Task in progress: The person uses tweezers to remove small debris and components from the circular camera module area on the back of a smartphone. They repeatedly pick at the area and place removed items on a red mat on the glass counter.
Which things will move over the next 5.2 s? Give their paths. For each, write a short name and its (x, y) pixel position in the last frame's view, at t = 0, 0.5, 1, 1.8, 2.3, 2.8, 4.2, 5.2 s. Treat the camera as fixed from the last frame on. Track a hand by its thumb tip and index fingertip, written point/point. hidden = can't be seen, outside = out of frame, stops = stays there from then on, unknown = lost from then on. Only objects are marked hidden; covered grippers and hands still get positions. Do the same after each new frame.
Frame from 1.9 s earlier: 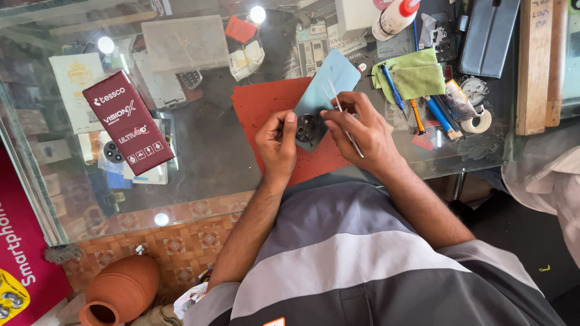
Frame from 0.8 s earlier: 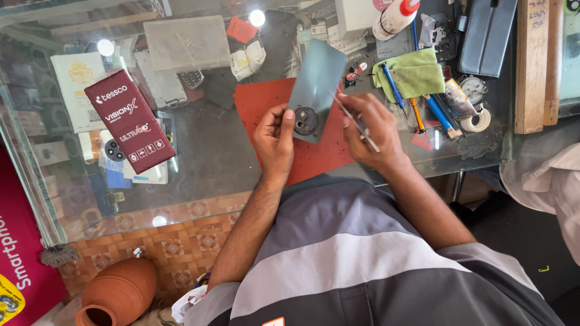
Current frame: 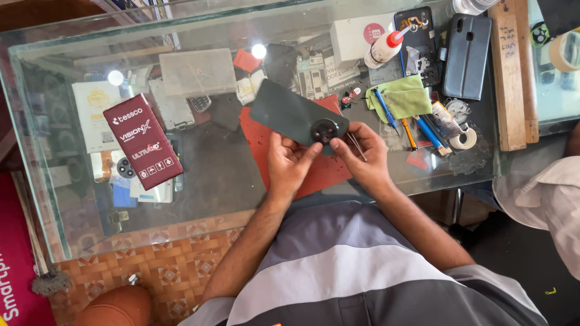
blue-green phone back panel with round camera module: (297, 116) (329, 149) (320, 157) (325, 145) (326, 144) (326, 138) stops
metal tweezers: (356, 145) (373, 125) (341, 129) (321, 151) (321, 149) (313, 151) (313, 145) (314, 146)
left hand: (317, 146)/(296, 124) (308, 153)/(294, 130) (305, 145)/(287, 123) (292, 139)/(295, 139) (296, 139)/(299, 139) (290, 140)/(293, 139) (290, 136)/(295, 132) (294, 139)/(301, 136)
right hand: (334, 141)/(336, 130) (353, 123)/(341, 112) (344, 139)/(339, 124) (322, 158)/(328, 152) (323, 157)/(328, 152) (314, 159)/(318, 154) (314, 153)/(320, 148) (314, 153)/(320, 148)

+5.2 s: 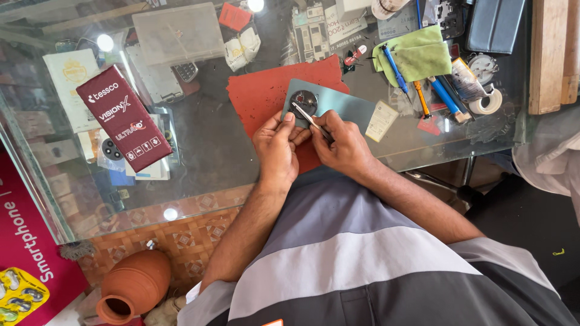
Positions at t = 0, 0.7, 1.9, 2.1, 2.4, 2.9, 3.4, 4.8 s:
blue-green phone back panel with round camera module: (328, 108) (331, 110) (343, 109) (342, 109) (333, 110) (332, 121) stops
metal tweezers: (312, 122) (333, 98) (310, 115) (311, 114) (331, 105) (364, 73) (363, 103) (346, 104)
left hand: (289, 114)/(298, 110) (292, 117)/(298, 103) (301, 127)/(302, 104) (300, 121)/(306, 105) (288, 117)/(295, 98) (298, 118)/(289, 95) (293, 114)/(286, 93) (289, 115)/(289, 108)
right hand: (313, 130)/(318, 123) (328, 107)/(325, 99) (310, 117)/(323, 112) (312, 117)/(324, 111) (330, 111)/(334, 102) (363, 78)/(374, 75) (351, 111)/(355, 109) (338, 117)/(348, 111)

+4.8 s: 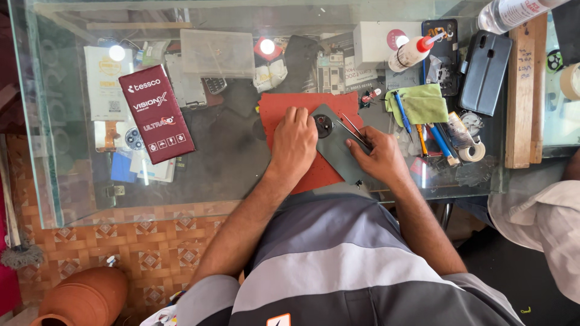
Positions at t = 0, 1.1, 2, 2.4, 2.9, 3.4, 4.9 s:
blue-green phone back panel with round camera module: (340, 145) (340, 150) (367, 136) (337, 137) (341, 139) (342, 125) (339, 132)
metal tweezers: (357, 132) (364, 138) (396, 127) (380, 122) (355, 147) (347, 152) (345, 157)
left hand: (306, 133)/(307, 127) (301, 108)/(293, 118) (312, 131)/(308, 101) (322, 129)/(308, 107) (320, 131)/(320, 133) (310, 127)/(317, 135) (308, 129)/(309, 148)
right hand: (349, 142)/(357, 139) (353, 147)/(359, 150) (388, 137)/(388, 136) (374, 137)/(381, 120) (354, 153)/(362, 149) (348, 158)/(351, 152) (344, 161)/(345, 158)

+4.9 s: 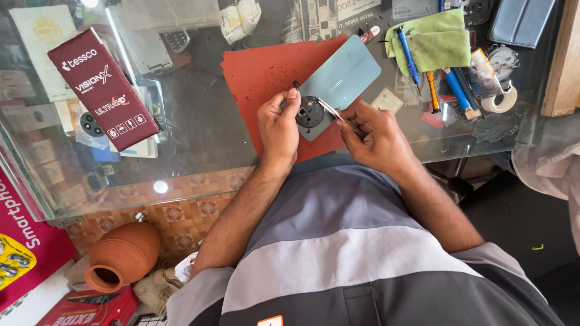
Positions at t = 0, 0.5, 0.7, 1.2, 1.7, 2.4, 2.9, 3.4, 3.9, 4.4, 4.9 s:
blue-green phone back panel with round camera module: (333, 87) (339, 99) (340, 93) (342, 90) (338, 94) (329, 84) (334, 77) (334, 73) (338, 71) (336, 78) (334, 81)
metal tweezers: (341, 119) (346, 120) (343, 119) (344, 121) (340, 121) (331, 117) (351, 98) (326, 99) (324, 88) (344, 85) (368, 83)
left hand: (294, 89)/(299, 111) (305, 94)/(303, 114) (304, 93)/(305, 113) (304, 93)/(306, 115) (296, 94)/(297, 120) (289, 89)/(300, 104) (297, 90)/(306, 99) (305, 94)/(313, 98) (307, 96)/(313, 97) (302, 92)/(310, 97) (298, 95)/(306, 96)
right hand: (339, 124)/(340, 120) (348, 129)/(348, 120) (347, 130)/(350, 124) (347, 131)/(352, 122) (342, 129)/(343, 124) (331, 123)/(334, 119) (350, 106)/(349, 96) (323, 105)/(334, 106) (322, 99)/(335, 91) (364, 79)/(373, 89) (350, 96)/(358, 84)

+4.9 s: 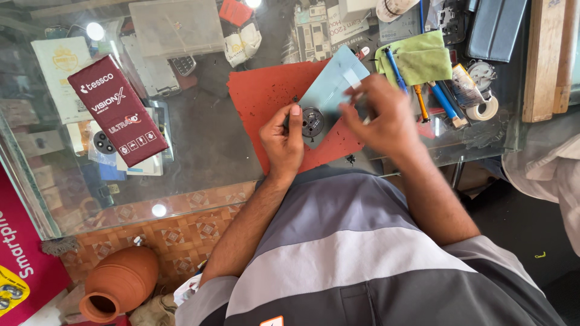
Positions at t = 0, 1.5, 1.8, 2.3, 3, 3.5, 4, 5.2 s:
blue-green phone back panel with round camera module: (329, 95) (333, 94) (329, 85) (319, 89) (306, 134) (325, 118) (334, 86) (311, 108)
metal tweezers: (360, 96) (316, 121) (317, 120) (345, 94) (360, 61) (373, 41) stops
left hand: (297, 109)/(304, 110) (302, 109)/(307, 104) (302, 107)/(307, 103) (290, 108)/(293, 104) (269, 122)/(268, 114) (276, 92)/(282, 90) (261, 113)/(269, 108) (287, 96)/(289, 85)
right hand: (344, 109)/(352, 98) (316, 130)/(323, 121) (316, 131)/(323, 123) (339, 105)/(349, 99) (369, 76)/(361, 53) (344, 128)/(348, 120) (356, 109)/(359, 103) (333, 140)/(333, 144)

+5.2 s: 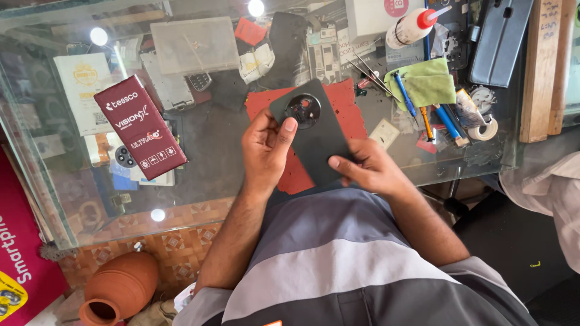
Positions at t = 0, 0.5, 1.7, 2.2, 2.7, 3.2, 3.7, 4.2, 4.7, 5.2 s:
blue-green phone back panel with round camera module: (314, 132) (323, 152) (319, 141) (320, 133) (334, 132) (357, 131) (364, 132) (362, 134) (363, 127) (361, 119)
metal tweezers: (372, 76) (372, 76) (373, 73) (364, 101) (393, 127) (374, 155) (378, 169) (370, 173) (360, 178) (352, 168)
left hand: (292, 122)/(294, 111) (315, 139)/(318, 127) (295, 129)/(282, 112) (288, 130)/(294, 116) (291, 129)/(302, 115) (300, 139)/(315, 123) (305, 141)/(317, 151) (301, 147)/(311, 157) (300, 143)/(312, 153) (295, 133)/(305, 144)
right hand: (334, 162)/(333, 165) (334, 134)/(338, 120) (374, 88)/(383, 73) (377, 104)/(360, 86) (370, 136)/(373, 123) (348, 154)/(361, 144) (351, 158)/(373, 157) (340, 159)/(371, 165) (335, 160)/(359, 168) (332, 152)/(349, 158)

